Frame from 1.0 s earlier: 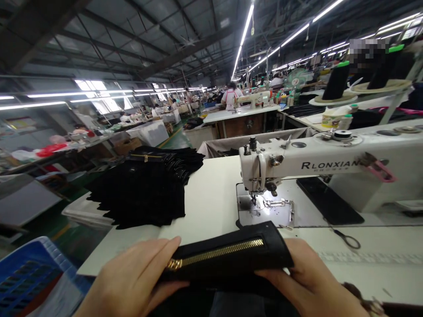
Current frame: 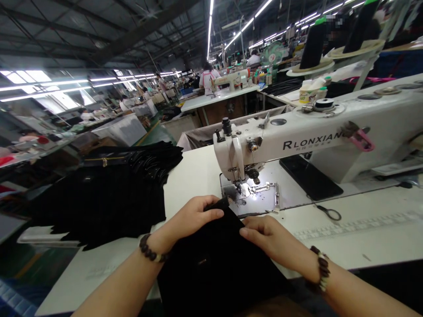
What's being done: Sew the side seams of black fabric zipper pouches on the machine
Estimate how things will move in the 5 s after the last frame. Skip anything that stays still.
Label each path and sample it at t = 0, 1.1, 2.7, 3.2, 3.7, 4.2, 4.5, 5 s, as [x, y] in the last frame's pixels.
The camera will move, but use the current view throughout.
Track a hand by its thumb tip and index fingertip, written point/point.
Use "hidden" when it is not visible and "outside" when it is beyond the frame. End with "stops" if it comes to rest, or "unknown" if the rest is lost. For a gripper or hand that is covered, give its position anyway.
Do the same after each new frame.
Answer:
black fabric pouch with gold zipper: [215, 264] [219, 265] [218, 218] [221, 224] [220, 224] [222, 225] [218, 224] [209, 217]
left hand: [225, 213]/[226, 210] [225, 208]/[220, 217] unknown
right hand: [238, 229]/[252, 245] [243, 230]/[259, 242] [249, 208]/[246, 212] [250, 212]/[249, 217] [250, 212]/[252, 218] [250, 213]/[247, 217] [250, 215]/[246, 217] [248, 212]/[242, 212]

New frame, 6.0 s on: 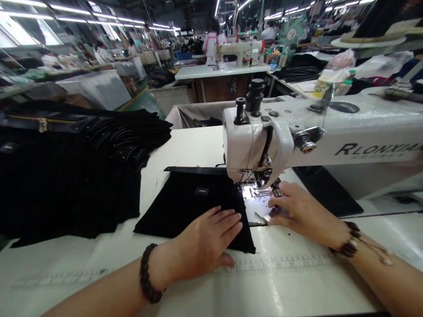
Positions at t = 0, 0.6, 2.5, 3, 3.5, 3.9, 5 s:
left hand: [238, 261]/[241, 224] [214, 204]/[222, 201] unknown
right hand: [267, 214]/[270, 209] [253, 251]/[248, 237] unknown

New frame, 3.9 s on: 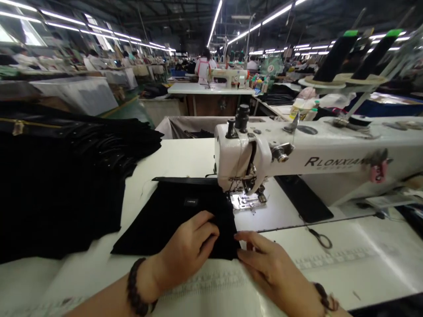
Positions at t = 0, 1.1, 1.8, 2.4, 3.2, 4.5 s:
black fabric pouch with gold zipper: [182, 216] [186, 216] [189, 218] [189, 219] [189, 211] [188, 177]
left hand: [212, 235]/[219, 237] [215, 237]/[230, 229] [230, 259]/[237, 254] [233, 263]/[239, 256] [227, 256]/[235, 253] [222, 200]/[224, 205]
right hand: [249, 258]/[238, 263] [248, 264]/[240, 263] [249, 274]/[248, 276] [253, 282]/[250, 278] [250, 275]/[238, 255] [234, 223]/[233, 215]

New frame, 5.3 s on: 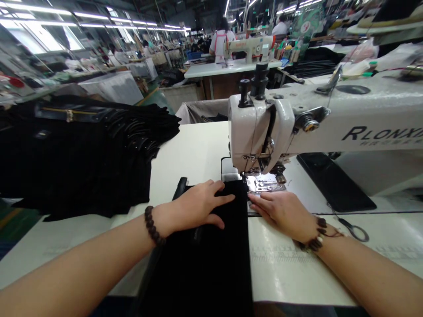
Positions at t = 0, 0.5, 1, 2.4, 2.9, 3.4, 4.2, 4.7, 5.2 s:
black fabric pouch with gold zipper: [206, 247] [213, 255] [217, 263] [217, 273] [218, 282] [215, 244] [214, 187] [214, 169] [211, 157]
left hand: [223, 222]/[234, 196] [230, 235]/[235, 201] outside outside outside outside [244, 235]/[240, 240] [238, 204]/[239, 205] [236, 181]/[237, 184]
right hand: [253, 205]/[249, 197] [261, 209]/[257, 206] outside outside outside unknown

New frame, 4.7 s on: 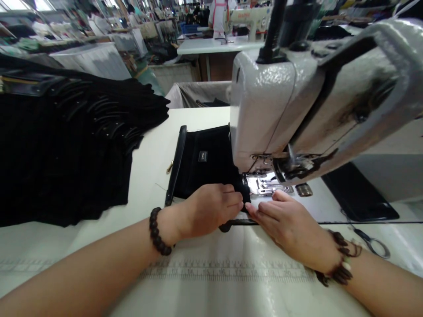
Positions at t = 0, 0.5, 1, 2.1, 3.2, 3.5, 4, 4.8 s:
black fabric pouch with gold zipper: [208, 165] [205, 149] [205, 143] [188, 267] [194, 222] [195, 201] [192, 174] [195, 182]
left hand: [236, 209]/[237, 210] [235, 180]/[235, 183] [226, 170]/[229, 169] outside/[256, 300] [240, 264]/[253, 242] [238, 232]/[250, 217] [233, 189]/[240, 190] [234, 216]/[242, 202]
right hand: [255, 214]/[250, 214] [256, 207]/[247, 201] [253, 206]/[247, 199] outside/[260, 303] [272, 272]/[260, 268] [263, 236]/[258, 240] [260, 202]/[260, 192] [254, 217]/[253, 203]

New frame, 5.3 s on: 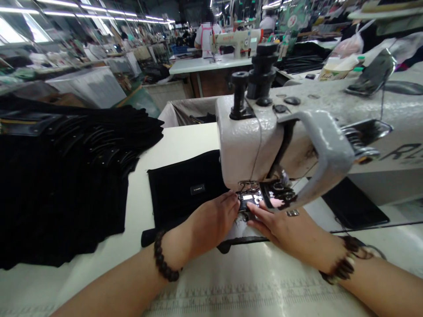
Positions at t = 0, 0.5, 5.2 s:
black fabric pouch with gold zipper: [13, 163] [13, 163] outside

